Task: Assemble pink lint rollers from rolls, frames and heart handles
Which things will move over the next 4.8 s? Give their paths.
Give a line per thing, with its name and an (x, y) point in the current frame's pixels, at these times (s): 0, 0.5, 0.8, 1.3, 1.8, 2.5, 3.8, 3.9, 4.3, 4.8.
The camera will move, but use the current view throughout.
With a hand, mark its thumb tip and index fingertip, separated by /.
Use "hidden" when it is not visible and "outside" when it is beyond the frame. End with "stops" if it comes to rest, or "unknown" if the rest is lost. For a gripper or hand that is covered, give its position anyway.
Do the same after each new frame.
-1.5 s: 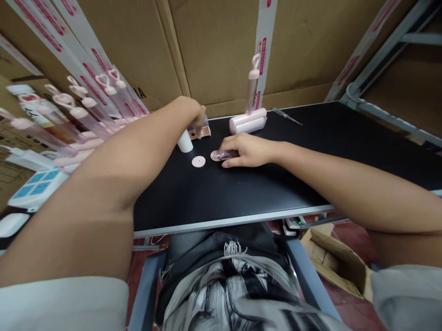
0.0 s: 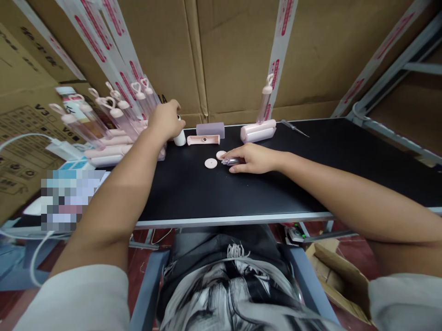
clear handle tube: (232, 162) (229, 161) (227, 158) (228, 156) (232, 153) hidden (195, 134) (193, 130) (181, 132) (184, 132)
pink heart handle cap: hidden hidden hidden hidden hidden (231, 167) (232, 151) (232, 150) (230, 149) (213, 148)
white lint roll: (179, 135) (186, 131) (184, 125) stops
pink round end cap: (211, 163) (211, 163) (211, 163) (210, 153) stops
left hand: (192, 124)/(181, 110) (189, 120)/(185, 108) (194, 115)/(188, 105) (214, 164)/(208, 158) (220, 155)/(222, 150) (231, 166)/(223, 167) (199, 137)/(199, 131) (191, 138)/(189, 124) (183, 126)/(174, 115) (182, 131)/(181, 120)
right hand: (231, 173)/(230, 170) (230, 170)/(223, 167) (231, 167)/(218, 163) (230, 166)/(218, 158) (232, 164)/(228, 161) (227, 176)/(235, 174) (233, 153)/(231, 147) (232, 155)/(234, 146) (230, 150)/(235, 141) (193, 131)/(190, 131)

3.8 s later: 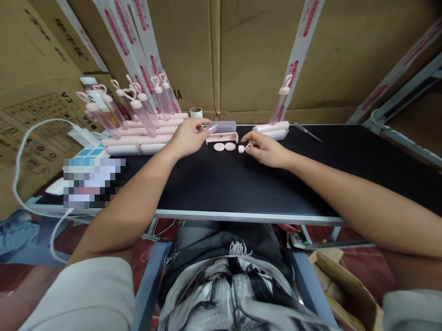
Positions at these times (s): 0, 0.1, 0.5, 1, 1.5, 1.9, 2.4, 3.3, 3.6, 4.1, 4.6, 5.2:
clear handle tube: (208, 129) (206, 125) (193, 126) (196, 127) (195, 127) stops
pink heart handle cap: (243, 148) (243, 148) (241, 146) (224, 143) (211, 141) (201, 139) stops
pink roller frame with heart handle: (273, 126) (273, 126) (273, 126) (273, 126) (273, 126) (273, 126) (273, 126) (273, 126) (273, 126) (267, 127) (242, 128) (247, 127)
translucent purple roller cover: (276, 134) (276, 134) (276, 134) (276, 134) (276, 134) (276, 134) (276, 134) (276, 134) (276, 134) (268, 136) (242, 142) (253, 141)
left hand: (212, 132)/(211, 127) (203, 132)/(203, 119) (196, 120)/(189, 109) (195, 126)/(194, 115) (195, 128)/(196, 115) (194, 121)/(194, 103) (221, 150)/(221, 145) (214, 145)/(217, 143) (221, 148)/(221, 149) (228, 152)/(228, 153) (241, 155)/(231, 139) (238, 155)/(234, 135)
right hand: (244, 151)/(242, 144) (243, 152)/(245, 144) (241, 147)/(246, 139) (205, 127)/(202, 126) (201, 134)/(201, 134) (226, 131)/(224, 133) (234, 152)/(226, 150) (239, 139)/(229, 134) (298, 93)/(328, 60) (270, 123)/(272, 122) (250, 120)/(248, 127) (256, 122)/(250, 124)

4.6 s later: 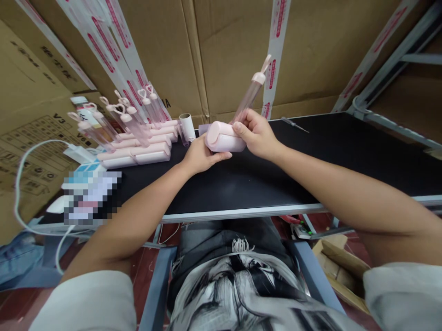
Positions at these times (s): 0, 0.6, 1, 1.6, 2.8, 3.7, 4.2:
pink roller frame with heart handle: (227, 130) (231, 129) (231, 156) (228, 166) (221, 131) stops
translucent purple roller cover: (227, 143) (235, 141) (240, 164) (239, 171) (236, 129) (238, 127) (240, 125)
white lint roll: (227, 141) (233, 140) (238, 162) (237, 171) (234, 129) stops
left hand: (232, 155)/(221, 141) (227, 156)/(223, 136) (237, 170)/(226, 161) (237, 149)/(229, 154) (223, 138)/(218, 129) stops
right hand: (233, 122)/(234, 128) (239, 123)/(236, 125) (232, 146)/(228, 142) (227, 153)/(217, 142) (233, 133)/(231, 104) stops

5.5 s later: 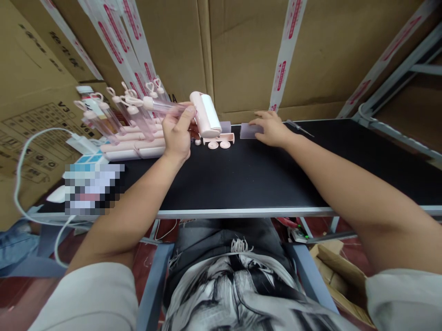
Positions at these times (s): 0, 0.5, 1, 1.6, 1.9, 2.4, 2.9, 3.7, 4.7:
pink roller frame with heart handle: (200, 115) (210, 125) (230, 124) (240, 129) (236, 131) (230, 134) (223, 137) (215, 161) (192, 150)
white lint roll: (211, 112) (218, 122) (242, 123) (252, 126) (235, 148) (229, 160) (226, 154) (227, 143) (240, 151)
left hand: (191, 101)/(191, 108) (203, 112)/(202, 114) (227, 136)/(226, 121) (210, 120)/(209, 115) (241, 139)/(232, 137) (230, 145)/(222, 148) (227, 139)/(214, 143) (234, 129)/(210, 135) (221, 164)/(213, 166)
right hand: (255, 135)/(248, 125) (253, 136)/(247, 121) (248, 122)/(235, 118) (239, 131)/(240, 122) (222, 160)/(223, 145) (218, 171)/(217, 157) (216, 167)/(216, 158) (216, 154)/(215, 138) (247, 162)/(239, 153)

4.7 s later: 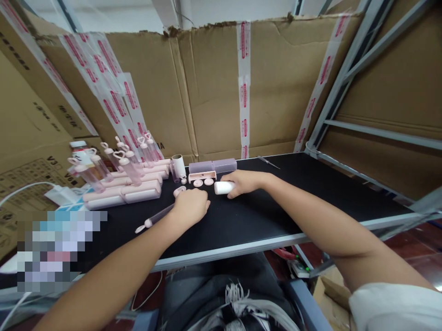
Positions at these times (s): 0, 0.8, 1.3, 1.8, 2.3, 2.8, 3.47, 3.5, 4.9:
left hand: (207, 202)/(201, 204) (214, 195)/(216, 195) (215, 197)/(220, 192) (216, 197)/(220, 194) (216, 198)/(219, 195) (215, 198)/(219, 194) (215, 198)/(219, 194) (215, 198)/(219, 194) (218, 194)/(213, 178)
right hand: (230, 198)/(223, 190) (230, 202)/(223, 194) (229, 203)/(220, 194) (230, 202)/(222, 194) (230, 203)/(223, 195) (229, 202)/(222, 194) (229, 203)/(220, 194) (229, 203)/(220, 194) (222, 197)/(212, 185)

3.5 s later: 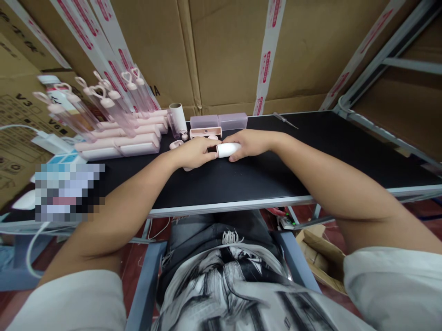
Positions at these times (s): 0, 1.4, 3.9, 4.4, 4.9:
white lint roll: (229, 150) (225, 140) hidden hidden (206, 121)
pink round end cap: hidden (213, 157) (213, 157) (221, 154) (225, 146)
left hand: (216, 156)/(221, 152) (220, 151)/(216, 133) unknown
right hand: (232, 162)/(222, 153) (225, 155)/(214, 141) (224, 157)/(226, 158) (221, 165)/(222, 163) unknown

